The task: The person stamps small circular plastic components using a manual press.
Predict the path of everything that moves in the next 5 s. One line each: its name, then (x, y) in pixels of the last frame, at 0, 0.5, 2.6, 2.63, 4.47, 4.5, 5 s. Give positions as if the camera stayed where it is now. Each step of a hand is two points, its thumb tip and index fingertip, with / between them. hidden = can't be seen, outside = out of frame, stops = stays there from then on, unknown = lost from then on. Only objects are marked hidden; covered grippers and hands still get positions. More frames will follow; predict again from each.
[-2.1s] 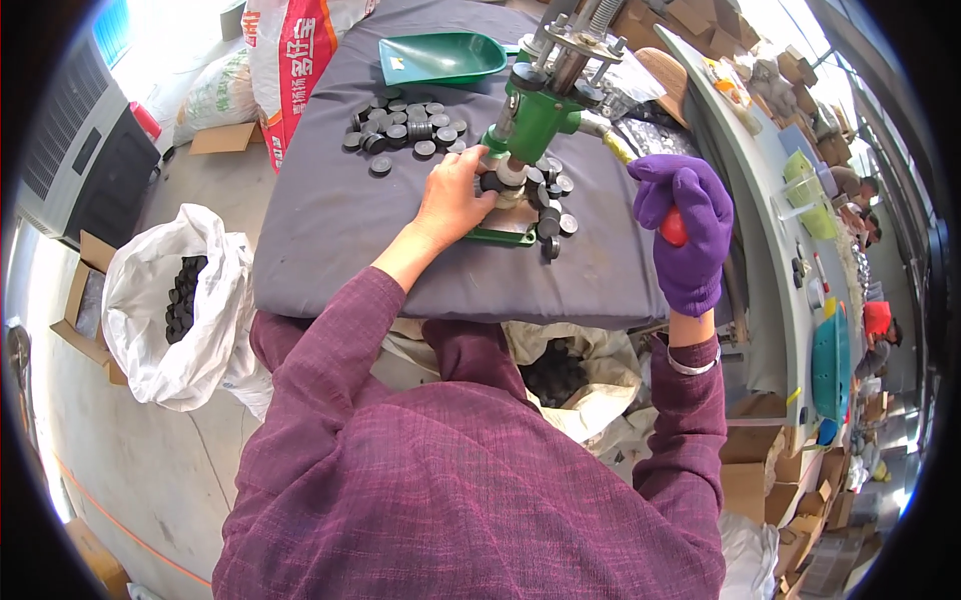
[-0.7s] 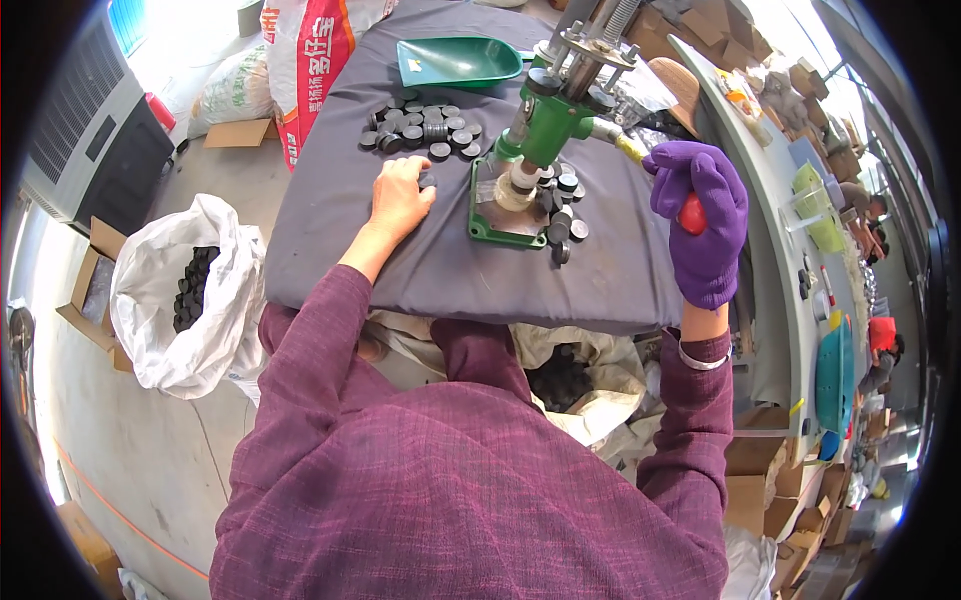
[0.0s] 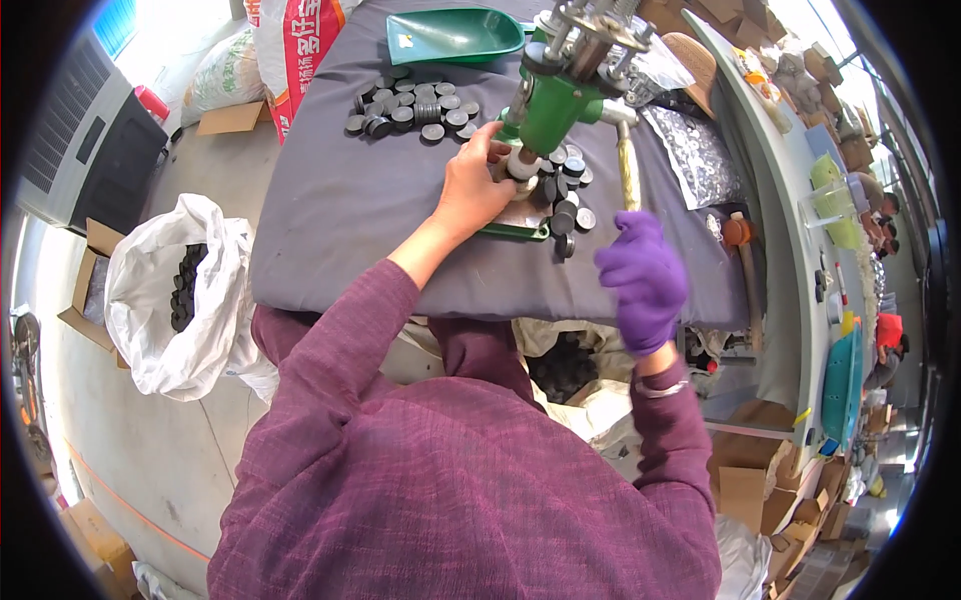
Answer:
left hand: (510, 181)/(501, 127) (472, 140)/(469, 133) (356, 161)/(361, 139) (356, 162)/(360, 140) (350, 163)/(350, 139) (348, 164)/(348, 139) (362, 199)/(345, 184)
right hand: (622, 265)/(603, 253) (604, 273)/(594, 272) (582, 265)/(580, 255) (581, 266)/(580, 255) (571, 268)/(572, 264) (570, 267)/(570, 263) (614, 268)/(596, 255)

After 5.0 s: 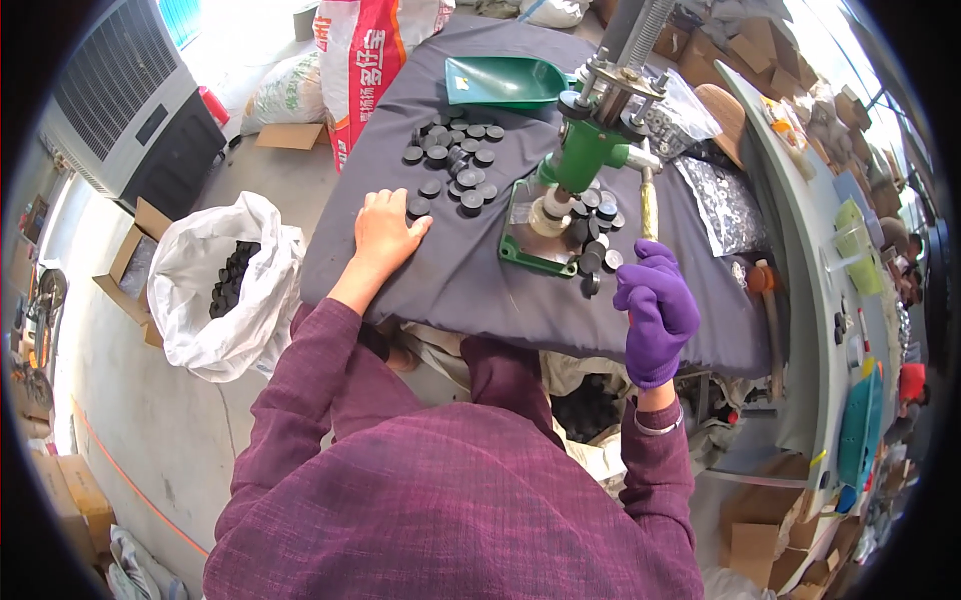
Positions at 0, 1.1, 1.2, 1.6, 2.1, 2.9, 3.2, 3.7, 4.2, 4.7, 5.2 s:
press lever with red knob: (649, 216) (663, 196) (660, 184) (660, 181) (652, 205) (663, 186) (661, 193) (643, 214) (665, 183) (662, 189) (642, 211)
round black plastic cap: (419, 207) (540, 208) (539, 208) (543, 207) hidden hidden hidden hidden hidden hidden hidden
round black plastic cap: hidden hidden hidden hidden (449, 188) (536, 209) (540, 208) hidden hidden hidden hidden
round black plastic cap: hidden (471, 202) (471, 202) (471, 202) (471, 202) (471, 202) (471, 202) (475, 204) (478, 206) (542, 208) hidden
left hand: (418, 218)/(404, 202) (554, 226)/(550, 196) (556, 226)/(550, 196) (558, 230)/(549, 197) (455, 191)/(455, 175) (534, 224)/(540, 190) (550, 222)/(541, 167) (480, 202)/(481, 179) (483, 216)/(483, 197) (551, 222)/(539, 162) (498, 200)/(507, 178)
right hand: (641, 287)/(626, 276) (706, 237)/(676, 227) (713, 209)/(682, 204) (732, 201)/(688, 204) (659, 271)/(643, 263) (726, 208)/(687, 203) (708, 232)/(678, 220) (634, 286)/(620, 281) (734, 189)/(690, 184) (715, 225)/(680, 217) (635, 289)/(622, 284)

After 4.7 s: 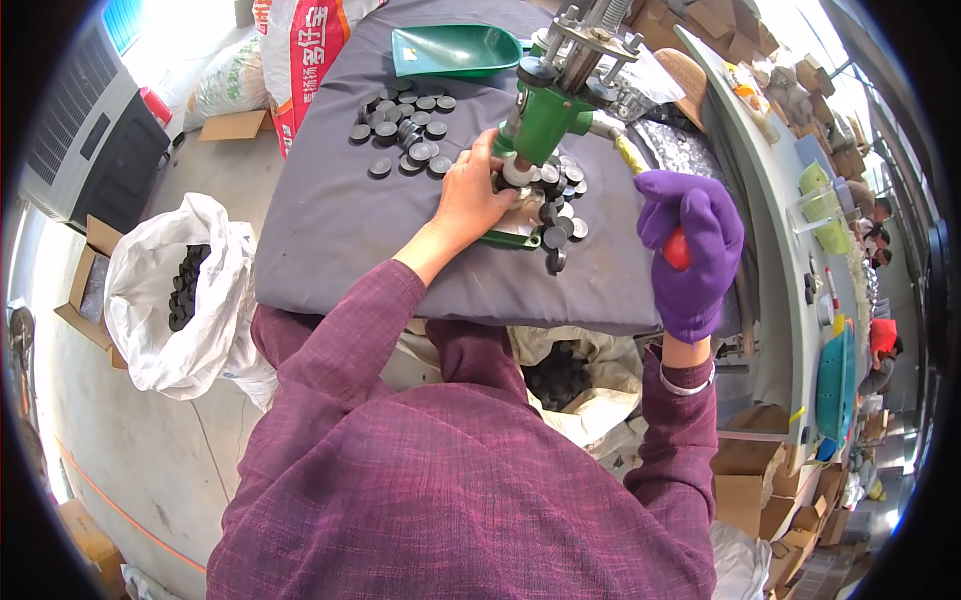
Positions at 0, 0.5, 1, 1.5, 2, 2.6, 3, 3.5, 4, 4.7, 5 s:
press lever with red knob: (634, 159) (610, 181) (628, 156) (635, 151) (620, 184) (627, 166) (634, 154) (628, 162) (616, 179) (635, 148) (618, 175)
round black plastic cap: (440, 165) (435, 174) (430, 183) (492, 182) (489, 178) hidden hidden hidden hidden hidden hidden
round black plastic cap: (420, 151) (420, 151) (420, 151) (420, 151) (420, 151) (452, 170) (475, 184) (496, 177) hidden hidden hidden
round black plastic cap: hidden hidden hidden (411, 163) (411, 163) (411, 163) (411, 163) (411, 163) (445, 169) (499, 179) (495, 179)
left hand: (508, 193)/(493, 132) (451, 174)/(459, 151) (433, 197)/(423, 182) (492, 195)/(491, 147) (496, 187)/(495, 145) (433, 212)/(441, 196) (479, 197)/(474, 144) (516, 191)/(494, 134) (424, 197)/(428, 179) (504, 192)/(494, 138) (505, 192)/(488, 135)
right hand: (691, 196)/(653, 187) (608, 262)/(592, 258) (689, 185)/(650, 183) (711, 164)/(664, 160) (623, 262)/(600, 259) (665, 212)/(635, 205) (701, 174)/(657, 169) (664, 220)/(633, 217) (619, 252)/(599, 251) (712, 161)/(664, 159) (629, 253)/(614, 253)

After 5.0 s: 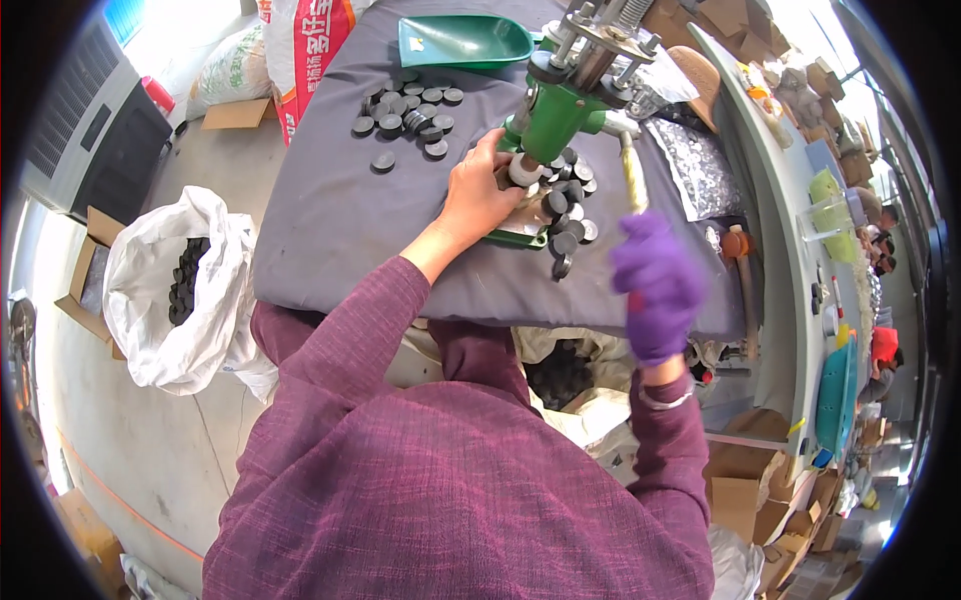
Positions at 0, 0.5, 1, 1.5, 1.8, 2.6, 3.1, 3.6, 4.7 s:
press lever with red knob: (635, 183) (640, 181) (661, 180) (657, 156) (652, 154) (661, 193) (680, 147) (661, 159) (630, 184)
round black plastic cap: (435, 148) (454, 159) (474, 170) (493, 181) (504, 172) hidden hidden hidden hidden
round black plastic cap: (383, 162) (383, 162) (383, 162) (383, 162) (383, 162) hidden hidden (506, 182) hidden
left hand: (515, 191)/(499, 131) (419, 175)/(424, 148) (419, 176)/(425, 162) (498, 198)/(489, 127) (524, 192)/(496, 121) (375, 175)/(382, 152) (406, 173)/(399, 136) (508, 195)/(497, 132) (467, 129)/(456, 112)
right hand: (643, 265)/(626, 263) (594, 259)/(587, 252) (624, 221)/(609, 209) (730, 165)/(677, 161) (726, 175)/(681, 171) (606, 259)/(604, 262) (700, 178)/(674, 157) (727, 166)/(676, 165) (618, 270)/(605, 273)

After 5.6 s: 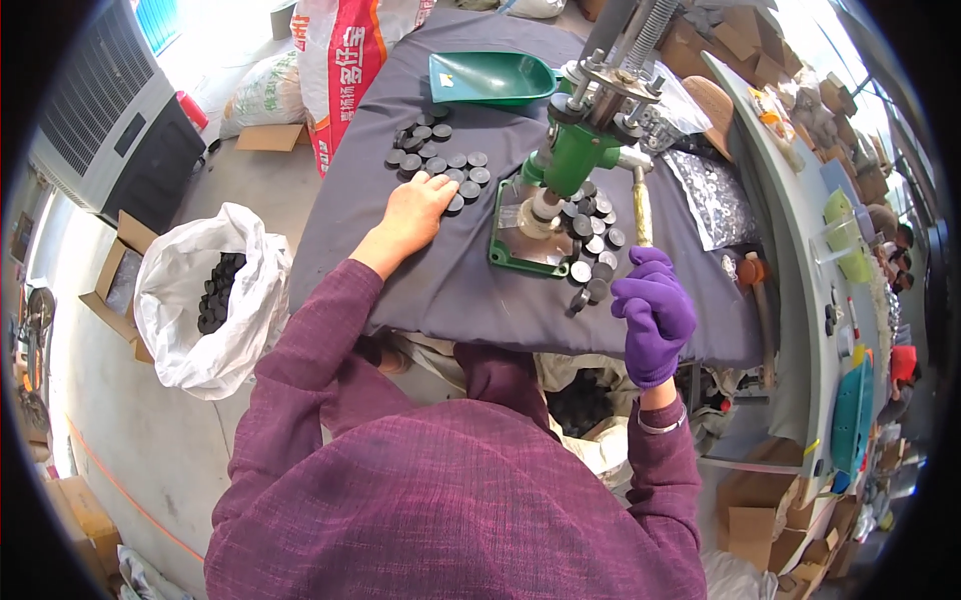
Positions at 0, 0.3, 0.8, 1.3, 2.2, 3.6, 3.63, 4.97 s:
press lever with red knob: (643, 217) (646, 225) (643, 220) (665, 191) (668, 185) (658, 189) (656, 190) (663, 190)
round black plastic cap: hidden (440, 219) (515, 216) (526, 211) (531, 209) hidden hidden hidden
round black plastic cap: (453, 202) (458, 211) (458, 211) (458, 211) (458, 211) (530, 210) (528, 211) hidden
round black plastic cap: (470, 190) (470, 190) (470, 190) (470, 190) (470, 190) (470, 190) (470, 190) (518, 218)
left hand: (439, 203)/(453, 187) (437, 232)/(442, 211) (515, 228)/(519, 174) (525, 222)/(523, 163) (544, 224)/(533, 165) (545, 225)/(524, 164) (546, 225)/(524, 163) (519, 228)/(515, 172)
right hand: (632, 294)/(622, 287) (639, 301)/(627, 297) (631, 297)/(620, 290) (719, 209)/(684, 210) (737, 184)/(703, 185) (734, 207)/(687, 207) (726, 216)/(683, 215) (737, 205)/(693, 200)

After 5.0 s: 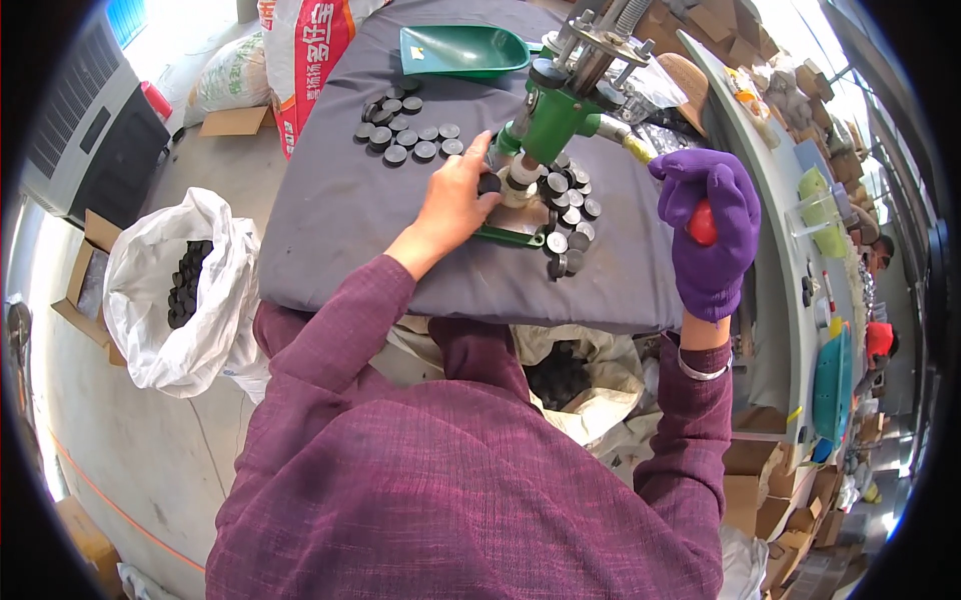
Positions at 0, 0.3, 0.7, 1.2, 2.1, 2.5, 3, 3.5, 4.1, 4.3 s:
press lever with red knob: (643, 151) (640, 153) (638, 151) (615, 181) (645, 152) (644, 155) (627, 184) stops
round black plastic cap: (425, 150) (425, 150) (425, 150) (438, 155) (461, 165) (506, 179) hidden hidden hidden hidden
left hand: (489, 197)/(484, 140) (516, 194)/(497, 129) (517, 192)/(495, 132) (450, 168)/(455, 149) (465, 177)/(459, 153) (509, 191)/(498, 140) (509, 191)/(496, 133) (446, 159)/(447, 142) (444, 165)/(446, 154) (442, 166)/(445, 155)
right hand: (718, 166)/(673, 161) (712, 177)/(666, 171) (712, 179)/(665, 173) (604, 263)/(591, 261) (710, 159)/(667, 162) (719, 165)/(669, 165) (589, 271)/(585, 262) (577, 265)/(581, 262) (583, 262)/(585, 260) (585, 259)/(588, 258)

